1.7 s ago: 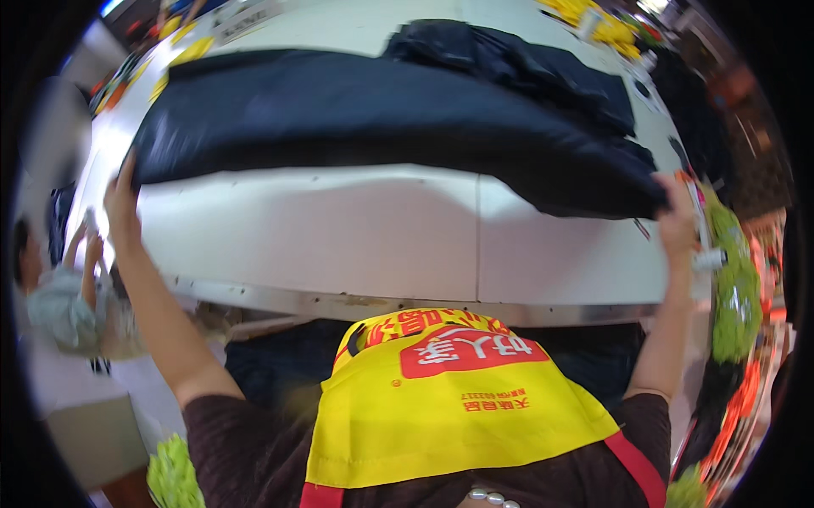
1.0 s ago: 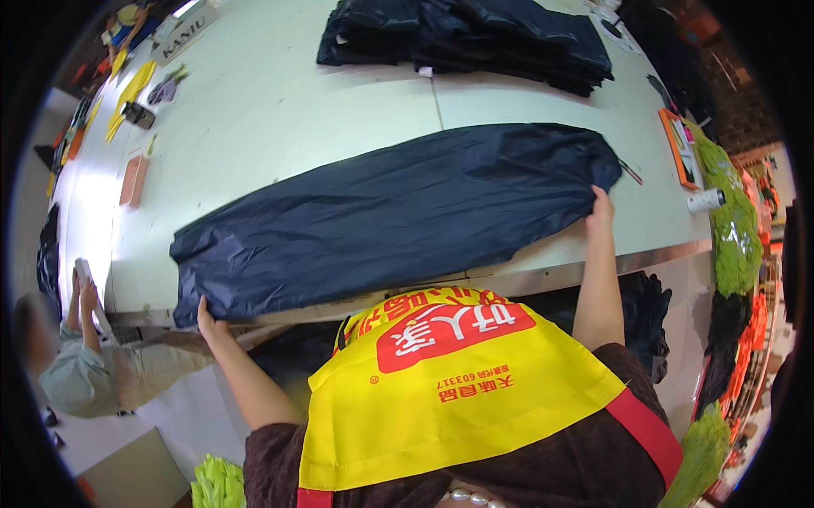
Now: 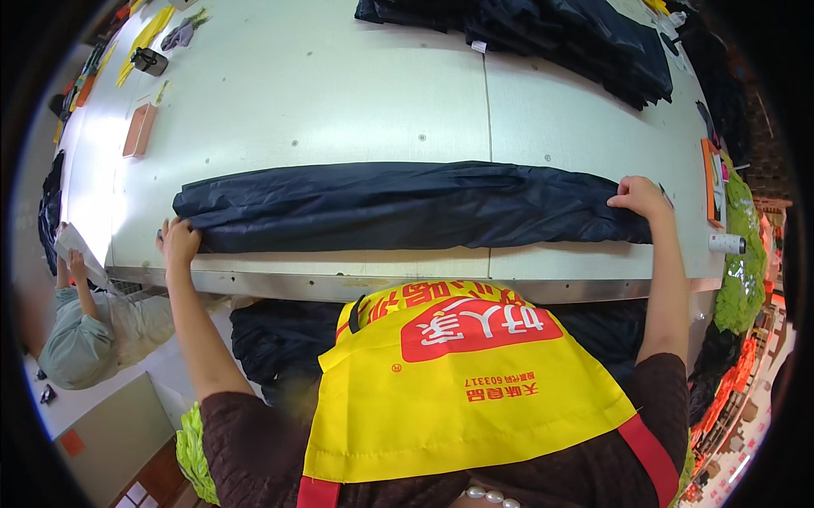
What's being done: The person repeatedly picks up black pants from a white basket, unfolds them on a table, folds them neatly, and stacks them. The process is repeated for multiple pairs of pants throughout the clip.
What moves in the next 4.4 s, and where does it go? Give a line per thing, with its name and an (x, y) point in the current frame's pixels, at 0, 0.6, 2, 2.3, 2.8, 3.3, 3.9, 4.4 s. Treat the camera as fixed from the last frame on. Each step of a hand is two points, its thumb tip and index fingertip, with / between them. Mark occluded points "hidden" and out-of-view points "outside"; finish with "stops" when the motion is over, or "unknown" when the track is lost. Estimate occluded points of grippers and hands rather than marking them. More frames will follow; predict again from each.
black pants: (413, 206) (404, 203) (545, 154) (537, 190) (578, 203) (521, 186) (584, 204) (556, 182)
left hand: (195, 232)/(193, 227) (216, 188)/(192, 185) (595, 196)/(627, 170) (593, 228)/(622, 218) (550, 236)/(567, 217) (401, 177)/(373, 155) (604, 179)/(599, 171) (551, 213)/(549, 174)
right hand: (615, 205)/(621, 195) (601, 193)/(611, 178) (394, 265)/(382, 230) (460, 273)/(446, 268) (476, 287)/(466, 279) (588, 185)/(602, 168) (519, 184)/(498, 172) (551, 185)/(531, 178)

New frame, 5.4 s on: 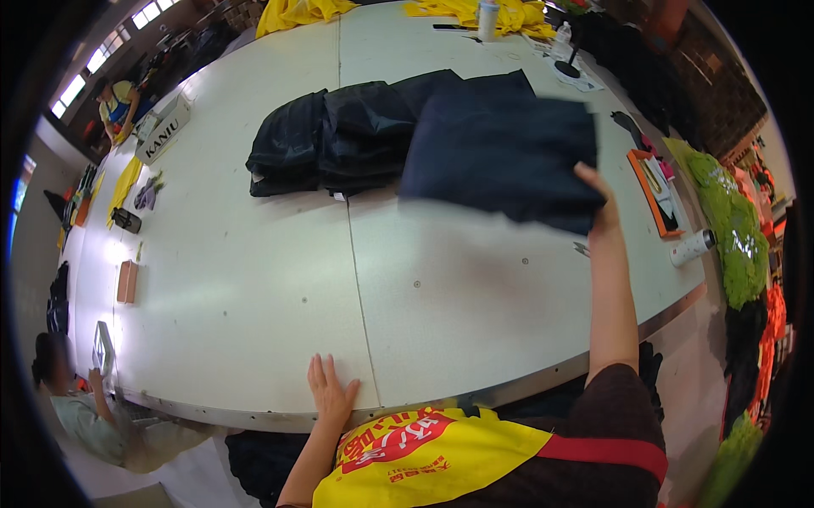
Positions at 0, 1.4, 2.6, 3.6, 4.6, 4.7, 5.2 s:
black pants: hidden (327, 487) (278, 477) outside outside outside outside
left hand: (358, 380)/(333, 357) (346, 487)/(347, 490) outside outside outside outside outside
right hand: (575, 166)/(559, 161) (331, 430)/(327, 426) (276, 463)/(286, 466) outside outside outside outside/(352, 507)

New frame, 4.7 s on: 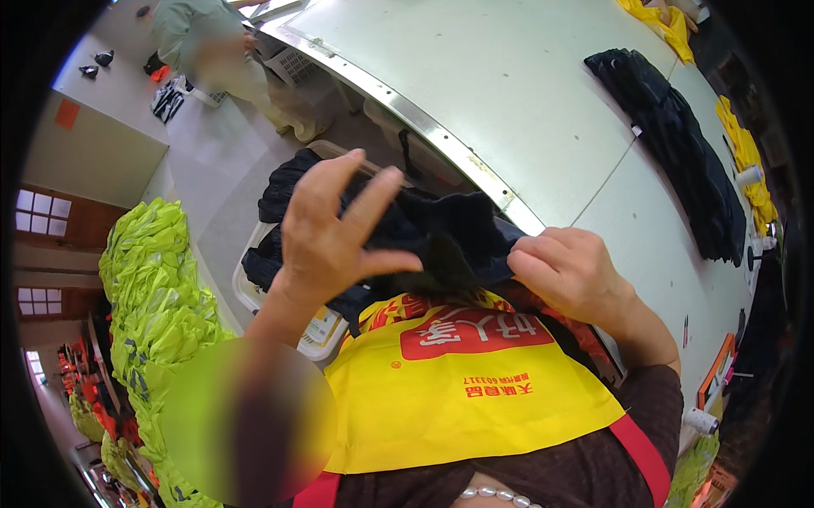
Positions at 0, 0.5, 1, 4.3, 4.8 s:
black pants: (445, 235) (451, 241) (421, 226) (530, 32) (446, 73)
left hand: (417, 249)/(396, 188) (380, 261)/(369, 257) (307, 207)/(282, 195) (271, 46)/(304, 41) (302, 29)/(302, 31)
right hand: (518, 269)/(530, 264) (541, 274)/(553, 261) (559, 273)/(580, 266) unknown

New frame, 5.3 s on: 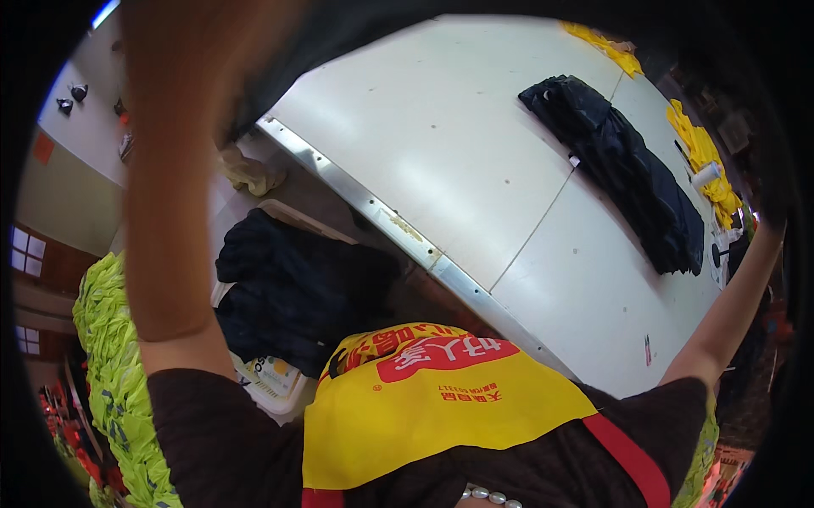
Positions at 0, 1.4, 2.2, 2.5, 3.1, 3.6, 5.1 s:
black pants: hidden (428, 180) (430, 179) (423, 160) (432, 173) (440, 189) (399, 167)

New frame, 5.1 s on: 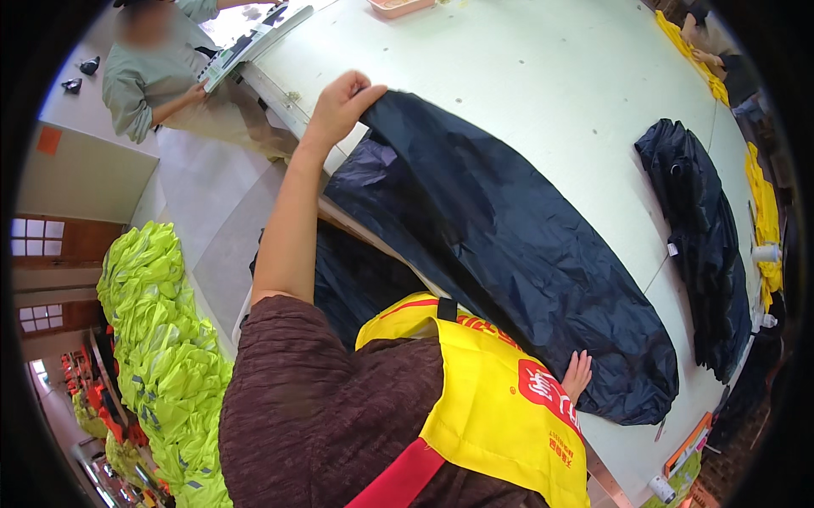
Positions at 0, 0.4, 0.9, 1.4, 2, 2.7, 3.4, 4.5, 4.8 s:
black pants: (521, 254) (501, 252) (553, 296) (580, 333) (620, 280) (538, 288) (536, 279) (535, 270) (537, 258)
left hand: (378, 91)/(367, 97) (340, 165)/(325, 161) (318, 183)/(332, 183) (298, 117)/(307, 117) outside (316, 145)/(327, 142) (339, 150)/(331, 147) (427, 120)/(401, 101) (404, 114)/(385, 96)
right hand: (547, 371)/(577, 352) (546, 372)/(573, 349) (566, 396)/(591, 380) (598, 418)/(611, 414) (660, 395)/(665, 390) (580, 440)/(598, 427) (595, 439)/(602, 422) (639, 386)/(636, 397) (647, 388)/(647, 392)

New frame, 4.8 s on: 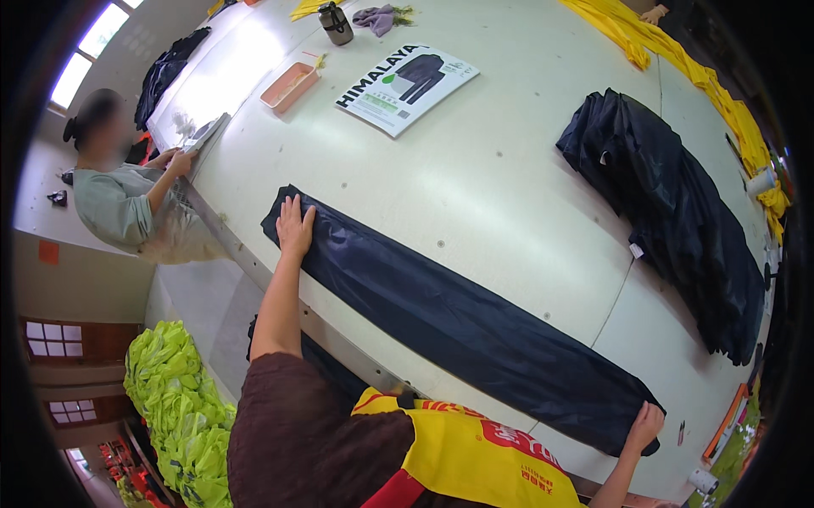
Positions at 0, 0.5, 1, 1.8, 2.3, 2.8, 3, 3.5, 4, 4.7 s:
black pants: (464, 317) (457, 318) (468, 314) (580, 388) (570, 386) (556, 366) (547, 362) (547, 373) (603, 382) (597, 387)
left hand: (314, 206)/(296, 192) (300, 199)/(276, 193) (304, 211)/(305, 212) (601, 431)/(628, 418) (524, 372)/(536, 342) (485, 323)/(483, 296) (473, 322)/(464, 292) (432, 346)/(426, 328) (625, 400)/(638, 374) (569, 428)/(594, 406)
right hand: (647, 406)/(650, 409) (644, 410)/(660, 405) (477, 379)/(496, 346) (441, 409)/(449, 383) (629, 429)/(648, 425) (644, 395)/(664, 389) (605, 366)/(632, 349) (560, 370)/(572, 346) (549, 350)/(541, 336) (637, 389)/(645, 368)

